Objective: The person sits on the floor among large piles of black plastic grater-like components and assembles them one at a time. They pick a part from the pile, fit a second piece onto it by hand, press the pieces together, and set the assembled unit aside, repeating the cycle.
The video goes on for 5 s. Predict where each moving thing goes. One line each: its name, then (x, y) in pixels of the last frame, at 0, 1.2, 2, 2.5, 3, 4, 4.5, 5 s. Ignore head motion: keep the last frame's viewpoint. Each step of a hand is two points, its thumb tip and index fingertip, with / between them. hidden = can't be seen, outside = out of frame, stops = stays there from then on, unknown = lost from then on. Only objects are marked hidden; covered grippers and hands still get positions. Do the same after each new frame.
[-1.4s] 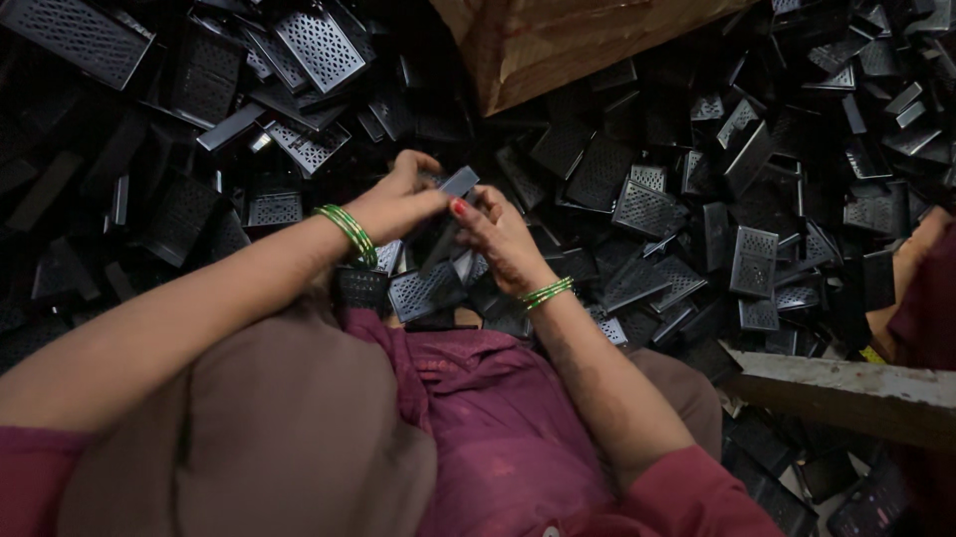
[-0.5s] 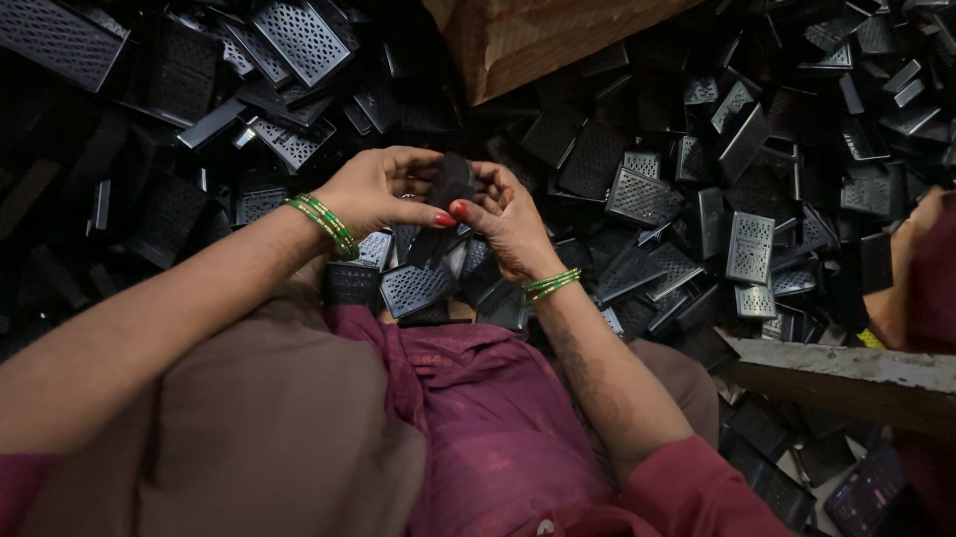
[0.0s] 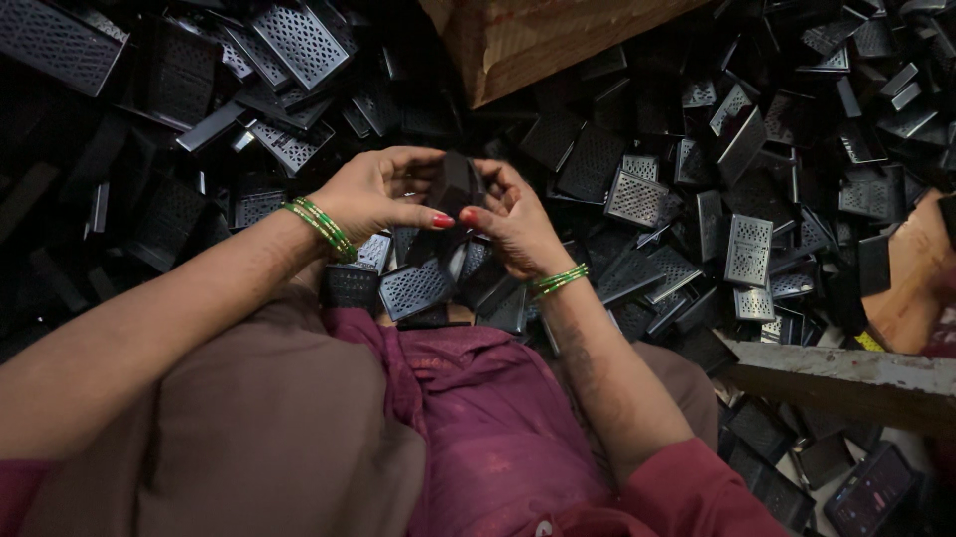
black plastic grater assembly: (451, 197) (464, 180) (473, 193) (498, 112) hidden hidden hidden hidden
black perforated grater half: hidden hidden hidden hidden hidden (375, 192) (380, 140) (510, 196)
black perforated grater plate: (417, 289) (417, 289) (417, 289) (417, 289) (417, 289) (430, 268) (436, 258) (522, 220)
left hand: (437, 224)/(447, 161) (442, 215)/(460, 172) (454, 212)/(434, 187) (445, 193)/(440, 164) (354, 289)/(366, 264) (362, 163)/(341, 166) (392, 150)/(373, 144) (520, 199)/(534, 183)
right hand: (459, 213)/(466, 162) (445, 216)/(490, 156) (489, 165)/(485, 173) (526, 152)/(560, 107) outside (353, 305)/(340, 266) (455, 264)/(453, 251) (580, 176)/(545, 175)

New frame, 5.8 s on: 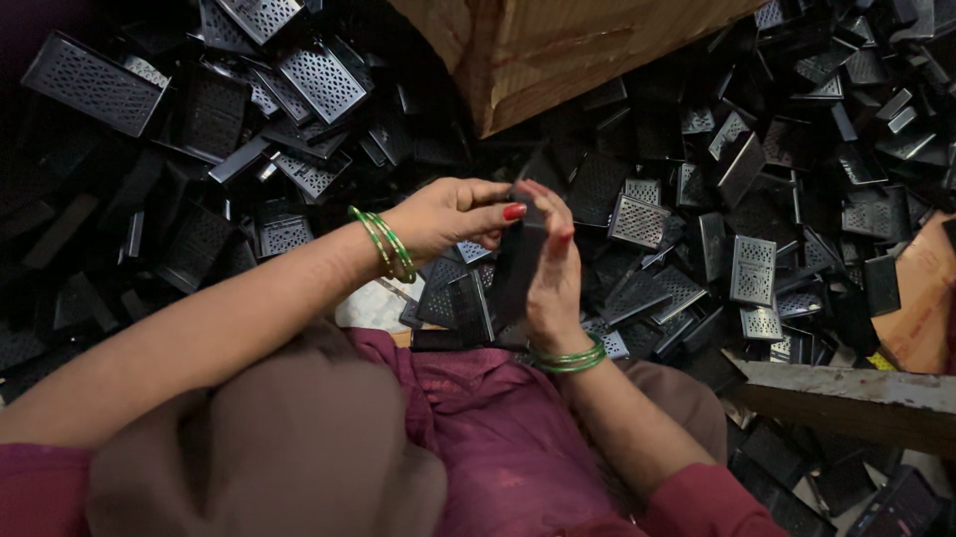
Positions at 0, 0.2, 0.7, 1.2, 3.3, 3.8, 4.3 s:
black perforated grater half: (515, 251) (491, 238) (527, 212) (509, 238) hidden hidden hidden
black perforated grater plate: (521, 261) (498, 247) (532, 218) (515, 247) hidden hidden hidden
black perforated grater half: hidden hidden hidden hidden hidden (406, 184) (453, 179)
black perforated grater plate: (481, 231) (481, 231) (481, 231) (481, 231) (481, 231) (481, 231) (502, 178)
left hand: (512, 213)/(531, 206) (504, 182)/(516, 200) (503, 195)/(480, 194) (504, 228)/(496, 169) (370, 223)/(379, 208) (398, 215)/(390, 192) (426, 161)/(435, 157)
right hand: (566, 236)/(530, 187) (477, 257)/(510, 187) (516, 236)/(543, 174) (532, 227)/(527, 178) unknown

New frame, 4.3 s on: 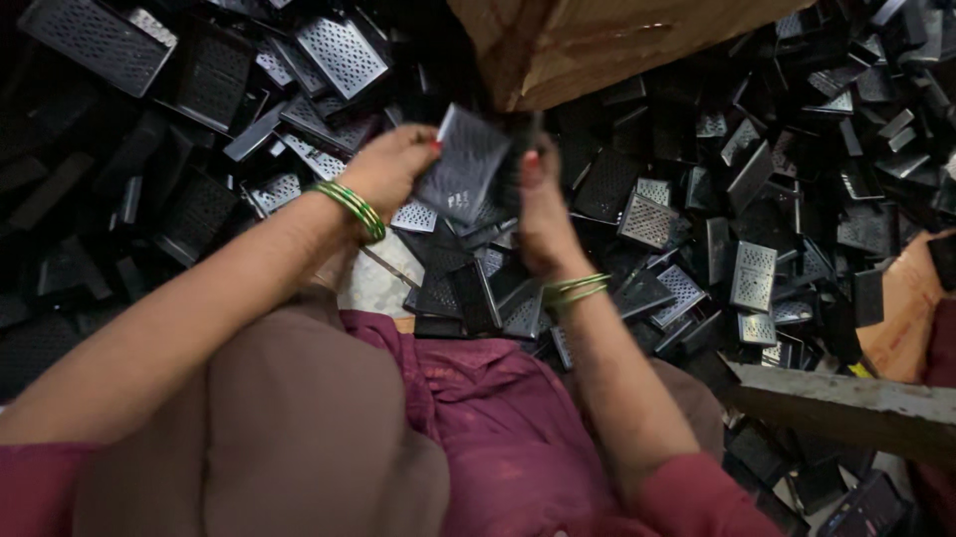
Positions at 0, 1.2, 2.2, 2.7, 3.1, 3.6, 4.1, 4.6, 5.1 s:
black perforated grater half: (463, 164) (454, 183) (458, 175) (452, 171) (457, 180) (458, 180) (464, 183) (471, 208) (482, 188)
black perforated grater plate: (523, 167) (467, 202) (475, 202) (490, 173) (478, 184) (480, 184) (476, 192) (473, 208) (483, 188)
left hand: (438, 143)/(446, 140) (447, 185)/(446, 135) (452, 204)/(456, 125) (443, 186)/(452, 118) (445, 198)/(460, 128) (449, 209)/(462, 132) (451, 216)/(466, 132) (452, 181)/(457, 165) (455, 222)/(455, 193)
right hand: (516, 141)/(518, 113) (463, 205)/(474, 150) (444, 220)/(471, 162) (490, 195)/(505, 137) (468, 212)/(489, 142) (463, 224)/(486, 148) (468, 235)/(488, 155) (469, 203)/(486, 179) (496, 196)/(506, 175)

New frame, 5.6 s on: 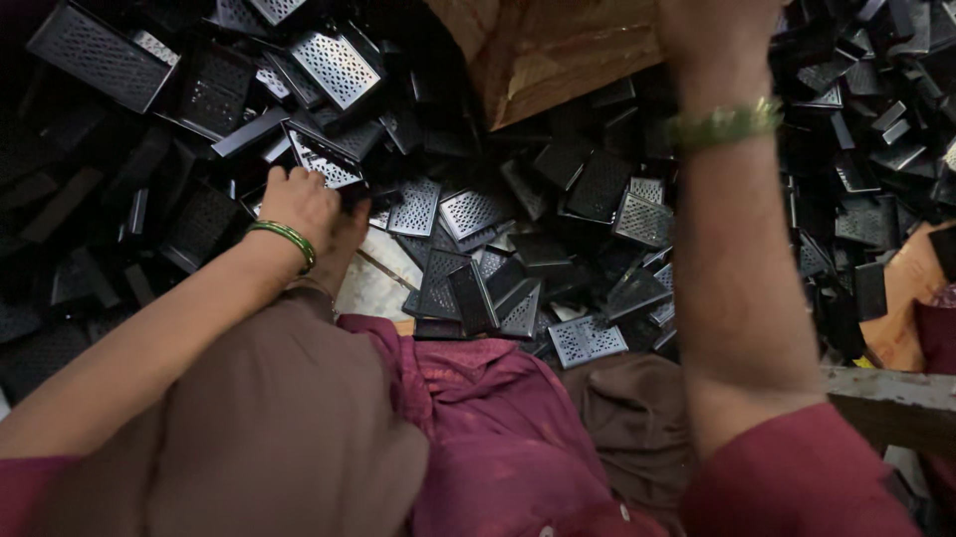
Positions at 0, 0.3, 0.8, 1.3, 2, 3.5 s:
black perforated grater half: (324, 158) (324, 158) (324, 158) (418, 139) (584, 138) (612, 170)
black perforated grater plate: (474, 297) (474, 297) (546, 189) (596, 217) (584, 208) (545, 202)
left hand: (331, 227)/(324, 206) (322, 221)/(318, 211) (296, 182)/(292, 171) (379, 200)/(374, 179) (507, 110)/(504, 125) (513, 251)/(515, 190)
right hand: outside (463, 253)/(491, 216) (547, 191)/(569, 152) (610, 188)/(581, 199) (592, 184)/(556, 175) (542, 228)/(545, 159)

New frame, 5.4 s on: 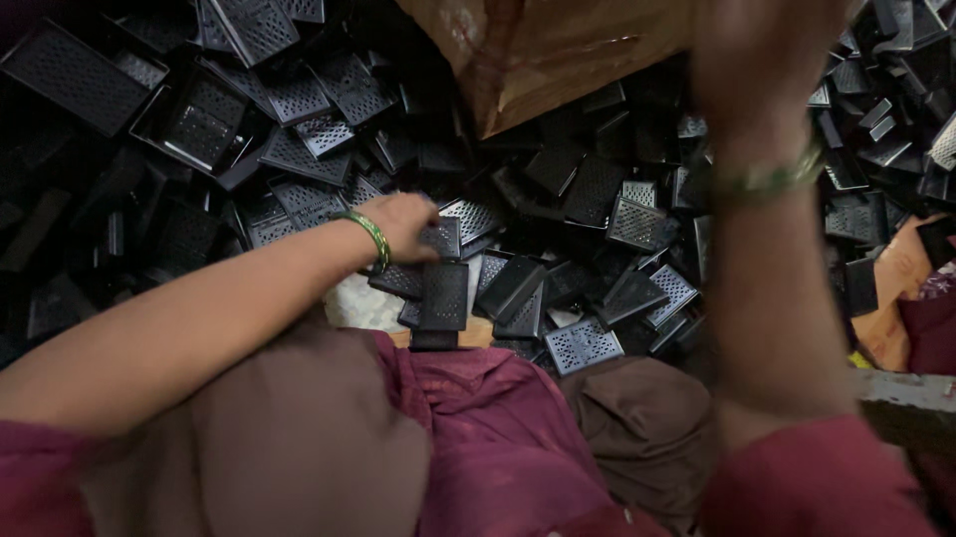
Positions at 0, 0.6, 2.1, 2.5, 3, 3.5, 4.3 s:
black perforated grater half: (436, 237) (435, 259) (521, 204) (528, 212) (528, 215) (539, 221) (498, 200)
black perforated grater plate: (511, 288) hidden (537, 209) (543, 212) (543, 215) (547, 221) (499, 200)
left hand: (437, 262)/(435, 228) (423, 278)/(431, 234) (517, 230)/(521, 177) (519, 242)/(526, 187) (523, 248)/(529, 192) (526, 240)/(535, 194) (521, 151)/(457, 156)

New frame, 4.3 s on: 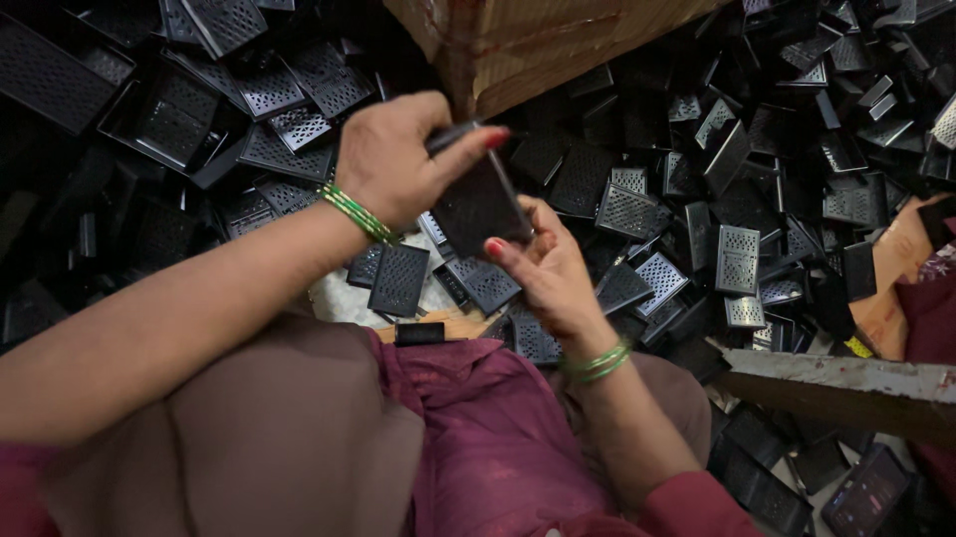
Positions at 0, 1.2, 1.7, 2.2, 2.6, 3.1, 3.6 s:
black perforated grater half: hidden hidden hidden (418, 261) (473, 213) (485, 216) (495, 223)
black perforated grater plate: (484, 282) (484, 282) (466, 274) (490, 239) (486, 238) (489, 224) (502, 228)
left hand: (497, 141)/(435, 147) (379, 275)/(415, 239) (370, 268)/(421, 263) (393, 271)/(421, 234) (454, 230)/(467, 180) (472, 237)/(482, 175) (485, 252)/(496, 181)

